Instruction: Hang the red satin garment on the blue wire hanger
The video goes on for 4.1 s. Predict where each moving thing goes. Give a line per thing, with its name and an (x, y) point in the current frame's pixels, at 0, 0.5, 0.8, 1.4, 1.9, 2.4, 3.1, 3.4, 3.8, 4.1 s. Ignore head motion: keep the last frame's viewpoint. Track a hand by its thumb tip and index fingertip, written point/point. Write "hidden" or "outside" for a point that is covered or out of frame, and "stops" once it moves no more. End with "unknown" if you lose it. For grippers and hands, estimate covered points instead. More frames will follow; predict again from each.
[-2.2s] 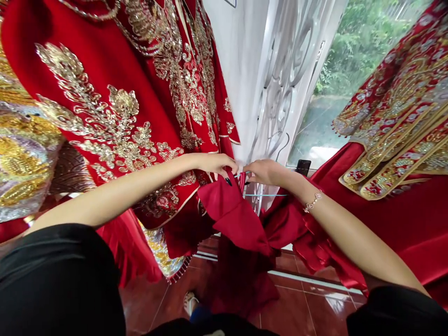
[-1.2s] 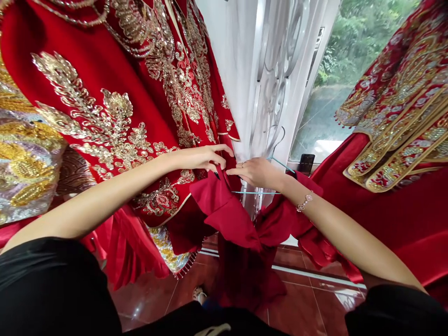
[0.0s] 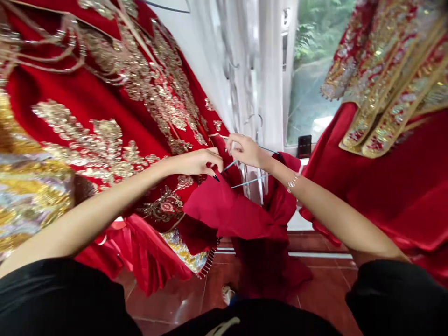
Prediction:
red satin dress: (251, 224) (255, 229) (249, 224) (250, 225) (258, 222) (258, 214) (252, 211) (257, 217) (254, 215) (253, 220)
blue wire hanger: (251, 172) (255, 171) (259, 165) (259, 167) (262, 163) stops
left hand: (219, 176)/(217, 177) (224, 168)/(230, 164) (225, 188)/(228, 188) (241, 171)/(241, 174) (239, 175)/(234, 156) (285, 178)/(293, 169) (275, 195)/(288, 183) (239, 176)/(224, 157) (226, 176)/(224, 160) (229, 178)/(226, 162)
right hand: (232, 151)/(229, 151) (236, 145)/(226, 142) (286, 132)/(277, 128) (267, 150)/(270, 157) (288, 167)/(289, 152) (293, 179)/(296, 181) (300, 172)/(301, 168) (284, 176)/(298, 154) (301, 170)/(299, 154) (304, 174)/(305, 161)

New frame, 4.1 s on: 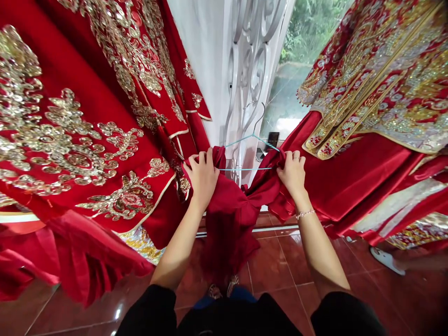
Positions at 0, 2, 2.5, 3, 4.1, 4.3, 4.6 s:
red satin dress: (234, 210) (257, 233) (251, 272) (243, 261) (231, 246) (227, 248) (238, 254)
blue wire hanger: (251, 154) (278, 161) (248, 155) stops
left hand: (212, 167)/(209, 149) (202, 188)/(212, 186) (218, 299)/(213, 305) (207, 260)/(205, 263) (253, 235)/(255, 234) (252, 234)/(249, 229) (238, 224)/(238, 231)
right hand: (279, 169)/(282, 157) (306, 188)/(301, 171) (283, 248)/(273, 227) (276, 248)/(268, 228) (257, 244)/(250, 225) (255, 249)/(248, 229) (261, 244)/(257, 224)

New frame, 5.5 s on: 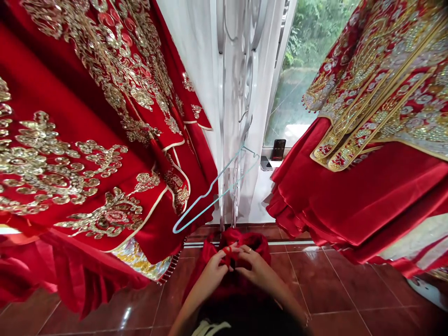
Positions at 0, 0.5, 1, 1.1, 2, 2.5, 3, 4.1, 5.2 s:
red satin dress: (231, 266) (231, 262) (229, 242) (229, 241) (233, 240) (232, 238) (230, 234) (225, 252) (237, 251)
blue wire hanger: (230, 177) (230, 177) (230, 177) (230, 177) (230, 177) (230, 177) (237, 167) (247, 173) (243, 168)
left hand: (230, 271)/(241, 255) (172, 256)/(178, 242) (160, 211)/(154, 193) (159, 207)/(152, 191) (171, 195)/(173, 176) (165, 185)/(167, 169) (174, 179)/(175, 162) (167, 176)/(180, 172) (210, 256)/(209, 253)
right hand: (234, 267)/(228, 263) (290, 216)/(283, 213) (307, 190)/(313, 172) (309, 192)/(312, 176) (310, 182)/(309, 173) (298, 179)/(295, 164) (297, 178)/(296, 163) (295, 178)/(288, 179) (292, 198)/(288, 188)

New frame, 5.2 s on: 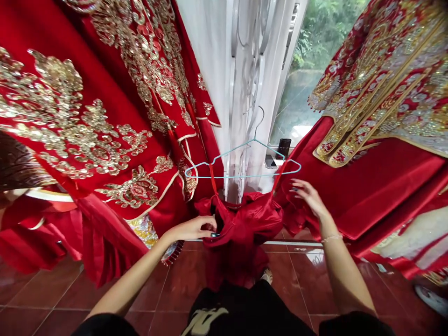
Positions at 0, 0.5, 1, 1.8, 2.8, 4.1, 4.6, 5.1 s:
red satin dress: (239, 233) (238, 230) (237, 217) (239, 220) (236, 213) (241, 220) (237, 211) (237, 211)
left hand: (215, 235)/(213, 234) (187, 197)/(192, 191) (185, 163)/(181, 154) (211, 169)/(216, 158) unknown
right hand: (293, 191)/(290, 182) (289, 198)/(287, 199) (311, 183)/(304, 169) (300, 170)/(298, 160) (306, 169)/(300, 156) (279, 142)/(271, 133) (306, 199)/(302, 199) (315, 203)/(318, 190)

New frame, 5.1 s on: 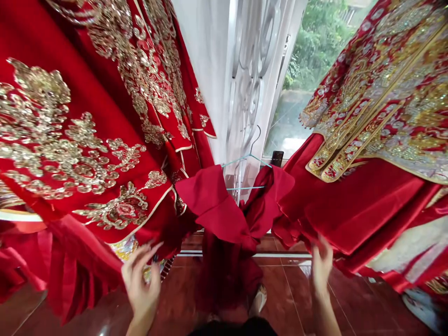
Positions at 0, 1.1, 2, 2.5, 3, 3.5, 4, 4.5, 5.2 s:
red satin dress: (234, 226) (233, 226) (238, 228) (237, 230) (242, 239) (242, 263) (248, 282) stops
blue wire hanger: (246, 173) (246, 173) (246, 173) (246, 173) (258, 180) (235, 173) (237, 174) stops
left hand: (160, 265)/(154, 247) (204, 182)/(206, 161) (200, 166)/(206, 154) (197, 166)/(200, 164) (197, 174)/(205, 170) (184, 217)/(199, 212) unknown
right hand: (312, 220)/(314, 205) (281, 184)/(283, 178) (304, 189)/(302, 190) (298, 182)/(299, 184) (311, 199)/(315, 200) (297, 231)/(299, 231) (296, 256)/(304, 261) (287, 272)/(293, 278) (285, 271)/(292, 276)

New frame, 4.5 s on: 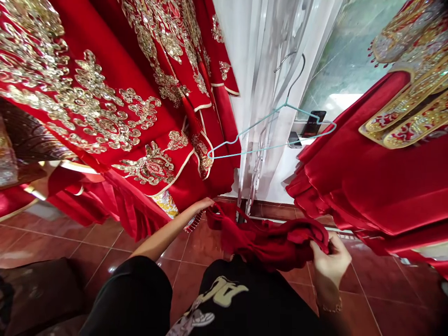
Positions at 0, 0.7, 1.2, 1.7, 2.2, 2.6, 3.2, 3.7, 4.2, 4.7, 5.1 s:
red satin dress: (266, 243) (265, 242) (263, 242) (264, 243) (257, 242) (260, 240) (248, 236) (264, 231) (264, 202) (264, 203) (257, 209)
blue wire hanger: (277, 131) (277, 131) (277, 131) (277, 131) (277, 131) (277, 131) (277, 131) (277, 131) (277, 131) (288, 134) (289, 134)
right hand: (310, 239)/(316, 245) (308, 238)/(316, 243) (309, 239)/(316, 242) (307, 238)/(314, 242) (295, 233)/(303, 228) (290, 237)/(297, 225) (284, 234)/(277, 230) (323, 191)/(319, 180) (336, 142)/(331, 134) (329, 154)/(325, 144) (324, 151)/(321, 146)

